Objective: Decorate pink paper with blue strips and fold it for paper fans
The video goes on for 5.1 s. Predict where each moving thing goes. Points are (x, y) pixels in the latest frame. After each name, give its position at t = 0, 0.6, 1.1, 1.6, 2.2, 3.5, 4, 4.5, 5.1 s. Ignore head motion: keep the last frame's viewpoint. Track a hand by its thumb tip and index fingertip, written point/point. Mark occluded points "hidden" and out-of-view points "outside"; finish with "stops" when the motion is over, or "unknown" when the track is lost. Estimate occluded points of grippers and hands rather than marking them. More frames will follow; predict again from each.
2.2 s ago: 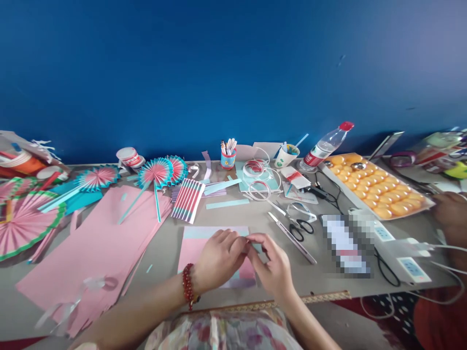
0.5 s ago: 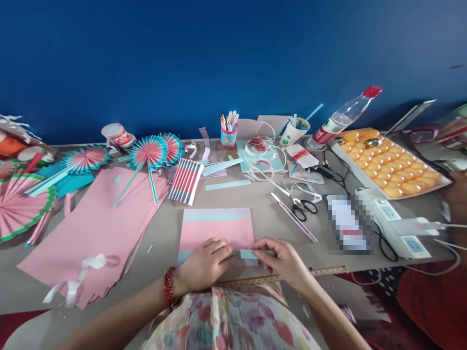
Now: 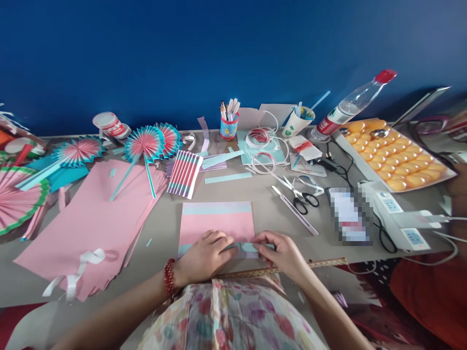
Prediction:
short light blue paper strip: (250, 248) (251, 248) (252, 248) (252, 248) (253, 247) (261, 247) (260, 247) (255, 246) (255, 246)
left hand: (231, 255)/(237, 250) (232, 256)/(239, 249) (232, 256)/(243, 249) (231, 256)/(242, 249) (231, 255)/(242, 248) (239, 263)/(246, 255) (245, 267)/(255, 259) (245, 263)/(255, 253) (243, 263)/(256, 250)
right hand: (256, 244)/(254, 247) (257, 245)/(254, 248) (256, 245)/(253, 248) (257, 245)/(254, 248) (259, 244)/(257, 245) (260, 244)/(258, 244) (268, 252)/(262, 243) (266, 262)/(258, 248) (266, 264)/(252, 252)

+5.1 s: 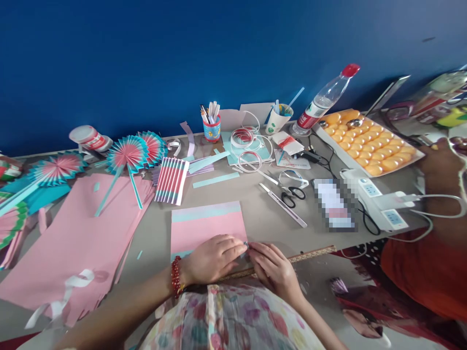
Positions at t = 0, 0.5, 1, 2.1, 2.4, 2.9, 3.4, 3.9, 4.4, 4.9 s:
right hand: (258, 262)/(244, 252) (258, 256)/(246, 249) (258, 257)/(246, 249) (260, 255)/(248, 244) (259, 257)/(246, 245) (257, 257)/(245, 245) (257, 257)/(245, 246) (257, 257)/(245, 244) (253, 258)/(245, 244) (249, 258)/(250, 234)

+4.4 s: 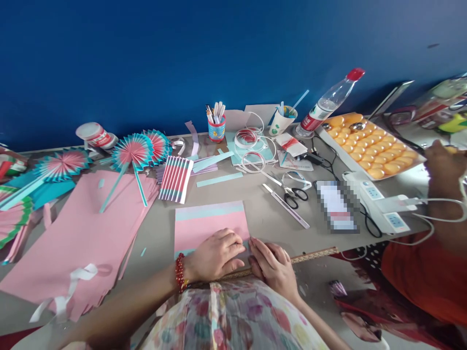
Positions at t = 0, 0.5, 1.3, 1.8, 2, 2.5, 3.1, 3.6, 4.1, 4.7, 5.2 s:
pink paper sheet with blue and lilac borders: (212, 230) (212, 230) (212, 230) (212, 230) (212, 230) (213, 228) (218, 231) (216, 223) stops
short light blue paper strip: (247, 250) (247, 250) (255, 247) (254, 200) (229, 150) hidden hidden hidden hidden hidden hidden
pleated pink and blue striped paper: (176, 179) (176, 179) (176, 179) (176, 179) (176, 179) (176, 179) (179, 169) (178, 166) (171, 164) (160, 157) (155, 161)
left hand: (244, 265)/(247, 253) (241, 261)/(249, 247) (243, 266)/(251, 246) (245, 276)/(253, 259) (246, 275)/(252, 255) (242, 265)/(242, 251) (178, 186)/(177, 165) (179, 172)/(173, 161) (174, 164)/(178, 162) (160, 169)/(162, 161) (153, 175)/(153, 168)
right hand: (255, 258)/(248, 244) (252, 258)/(254, 234) (265, 244)/(261, 242) (261, 197)/(259, 198) (233, 147)/(230, 149) (226, 211)/(217, 197) (233, 213)/(228, 213) (231, 207)/(231, 206) stops

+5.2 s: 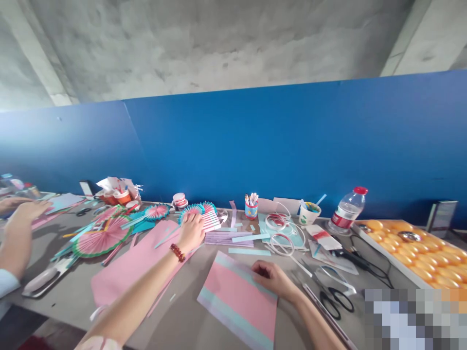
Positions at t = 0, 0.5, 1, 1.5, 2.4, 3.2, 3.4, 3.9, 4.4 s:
pink paper sheet with blue and lilac borders: (239, 296) (238, 284) (239, 267) (233, 287) (233, 286) (237, 283) stops
left hand: (202, 230)/(204, 225) (203, 237)/(203, 228) (214, 235)/(212, 241) (215, 246)/(218, 247) (226, 297)/(230, 276) (215, 314)/(217, 321) (213, 311)/(216, 318) (213, 307)/(214, 313) (212, 309)/(213, 313)
right hand: (254, 278)/(256, 278) (255, 266)/(258, 267) (259, 262)/(257, 252) (268, 302)/(255, 286) (253, 337)/(253, 331) (261, 328)/(261, 336) (261, 322)/(262, 331) (261, 318)/(263, 326) (263, 317)/(265, 326)

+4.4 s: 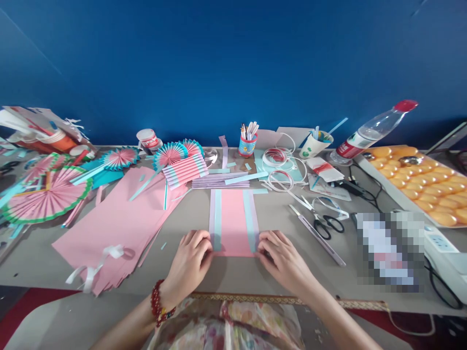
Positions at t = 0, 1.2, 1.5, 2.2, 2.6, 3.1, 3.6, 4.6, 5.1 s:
left hand: (208, 250)/(209, 254) (209, 248)/(209, 253) (208, 248)/(210, 253) (208, 247)/(209, 252) (208, 248)/(209, 253) (206, 250)/(207, 248) (205, 251)/(212, 246) (201, 253)/(225, 246) (198, 261)/(224, 253)

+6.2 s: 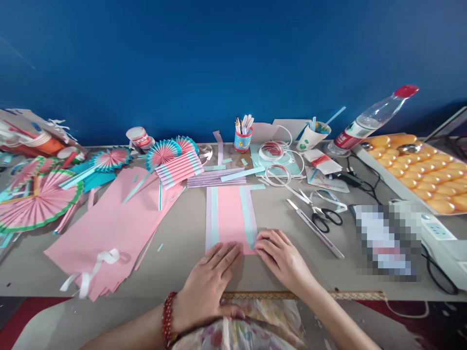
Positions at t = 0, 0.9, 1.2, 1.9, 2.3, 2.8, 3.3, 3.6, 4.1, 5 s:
pink paper sheet with blue and lilac borders: (231, 220) (232, 220) (232, 220) (232, 220) (233, 224) (230, 226) (216, 185) (219, 196) (223, 200) (223, 198)
left hand: (244, 321)/(243, 253) (213, 299)/(212, 252) (210, 288)/(213, 253) (206, 287)/(211, 253) (194, 262)/(197, 259) (209, 254)/(212, 261) (215, 214)/(225, 204) (217, 223)/(223, 219) (202, 229)/(203, 234) (203, 220)/(203, 224)
right hand: (263, 249)/(256, 252) (273, 267)/(260, 251) (276, 261)/(267, 242) (261, 261)/(251, 246) (250, 259)/(254, 265) (239, 275)/(237, 275) (242, 239)/(234, 229) (237, 225)/(237, 226) (243, 228)/(241, 228) (242, 218)/(243, 221)

